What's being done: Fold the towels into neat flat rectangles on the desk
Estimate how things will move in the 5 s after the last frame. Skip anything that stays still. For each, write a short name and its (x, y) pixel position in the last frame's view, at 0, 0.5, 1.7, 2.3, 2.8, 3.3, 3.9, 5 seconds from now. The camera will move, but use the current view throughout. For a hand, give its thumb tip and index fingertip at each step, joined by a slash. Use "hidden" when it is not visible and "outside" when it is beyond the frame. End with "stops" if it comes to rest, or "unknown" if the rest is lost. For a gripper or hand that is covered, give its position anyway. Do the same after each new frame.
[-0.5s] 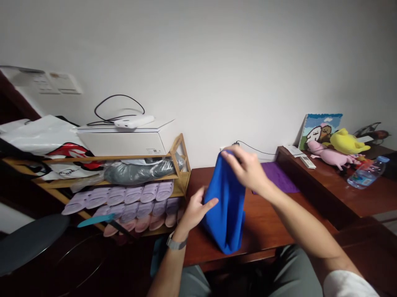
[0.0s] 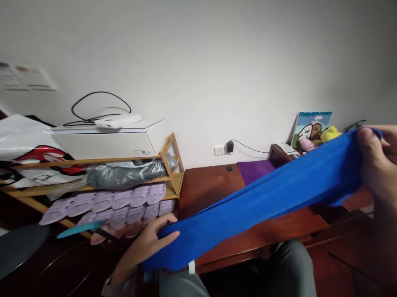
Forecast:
blue towel: (261, 202) (271, 252) (239, 222) stops
left hand: (180, 235)/(179, 225) (168, 254)/(165, 252) (194, 229)/(193, 218) (228, 208)/(227, 201) (197, 208)/(193, 202) (222, 197)/(224, 193) (183, 198)/(194, 202) (177, 204)/(180, 199)

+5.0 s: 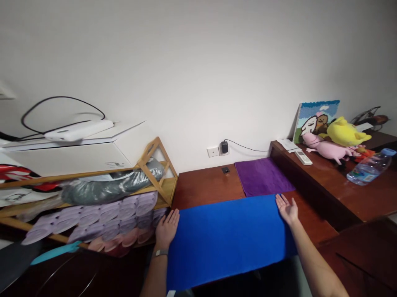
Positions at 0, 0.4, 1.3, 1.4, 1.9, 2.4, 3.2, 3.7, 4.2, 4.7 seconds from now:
blue towel: (231, 238) (231, 238) (231, 238) (231, 238) (231, 238) (231, 238) (231, 238) (230, 235) (234, 231) (236, 231)
left hand: (168, 215)/(172, 207) (211, 220)/(218, 212) (208, 239)/(209, 230) (215, 245)/(216, 234) (184, 255)/(180, 240) (191, 229)/(190, 221) (188, 217)/(184, 213) (274, 246)/(274, 247) unknown
right hand: (290, 198)/(282, 194) (257, 213)/(248, 209) (247, 232)/(246, 219) (234, 247)/(232, 230) (288, 226)/(286, 218) (269, 210)/(268, 203) (276, 201)/(276, 198) (280, 193)/(282, 194) (282, 192)/(281, 194) (280, 191)/(278, 191)

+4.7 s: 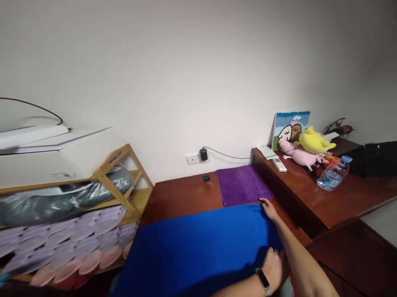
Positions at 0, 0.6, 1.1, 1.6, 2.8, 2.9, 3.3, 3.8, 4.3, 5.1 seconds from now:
blue towel: (205, 251) (174, 271) (152, 288) (145, 285) outside outside (184, 264) (183, 247) stops
left hand: (283, 270)/(287, 269) (185, 286)/(190, 283) outside outside (123, 229)/(128, 228) (145, 225)/(145, 228) (165, 219)/(164, 223) (171, 209)/(172, 209) (163, 211)/(167, 206) (157, 210)/(167, 204)
right hand: (258, 202)/(257, 202) (210, 198)/(205, 199) (140, 238)/(137, 240) (132, 235)/(134, 237) (212, 213)/(213, 210) (210, 210)/(210, 211) (214, 208)/(212, 209) (207, 203)/(208, 200) (215, 198)/(212, 197) (218, 196)/(212, 195)

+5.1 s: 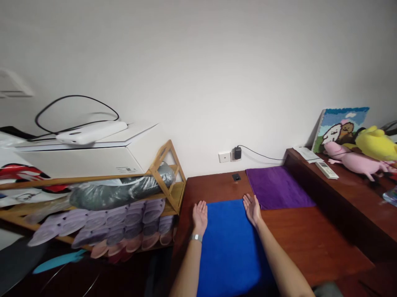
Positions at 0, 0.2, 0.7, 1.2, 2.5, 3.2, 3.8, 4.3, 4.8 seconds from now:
left hand: (195, 203)/(202, 197) (206, 202)/(213, 198) (201, 206)/(206, 202) (205, 199)/(210, 196) (202, 214)/(204, 210) (215, 233)/(215, 219) (215, 242)/(215, 226) (229, 253)/(233, 237) (221, 260)/(221, 241)
right hand: (255, 194)/(246, 193) (252, 197)/(243, 193) (255, 199)/(249, 196) (241, 196)/(236, 195) (253, 206)/(247, 199) (246, 228)/(246, 215) (249, 233)/(248, 220) (233, 250)/(229, 234) (245, 251)/(244, 233)

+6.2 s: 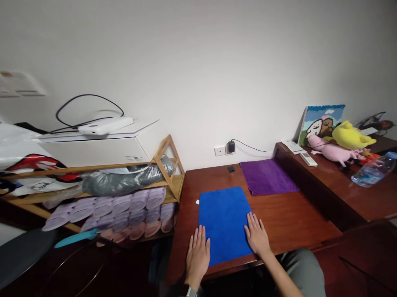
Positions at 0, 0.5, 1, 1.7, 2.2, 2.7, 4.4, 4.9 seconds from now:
blue towel: (225, 223) (225, 223) (225, 223) (225, 223) (225, 223) (225, 223) (225, 223) (246, 223)
left hand: (206, 241)/(204, 226) (220, 219)/(219, 208) (219, 207)/(218, 196) (212, 202)/(211, 194) (208, 227)/(206, 213) (211, 244)/(211, 228) (209, 219)/(210, 207) unknown
right hand: (245, 227)/(246, 215) (231, 214)/(231, 204) (230, 203)/(230, 194) (233, 199)/(233, 190) (241, 213)/(242, 204) (239, 234)/(238, 220) (241, 207)/(237, 200) unknown

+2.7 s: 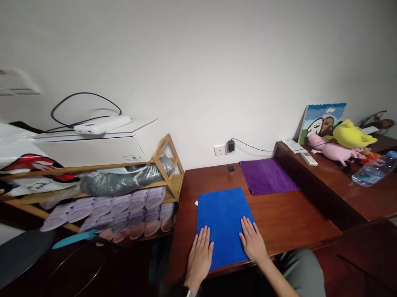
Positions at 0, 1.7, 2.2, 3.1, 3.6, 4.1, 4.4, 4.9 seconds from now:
blue towel: (225, 225) (225, 225) (242, 225) (291, 225) (275, 156) (268, 171) stops
left hand: (211, 243)/(211, 227) (208, 217)/(210, 206) unknown
right hand: (239, 233)/(238, 219) (241, 205)/(236, 198) unknown

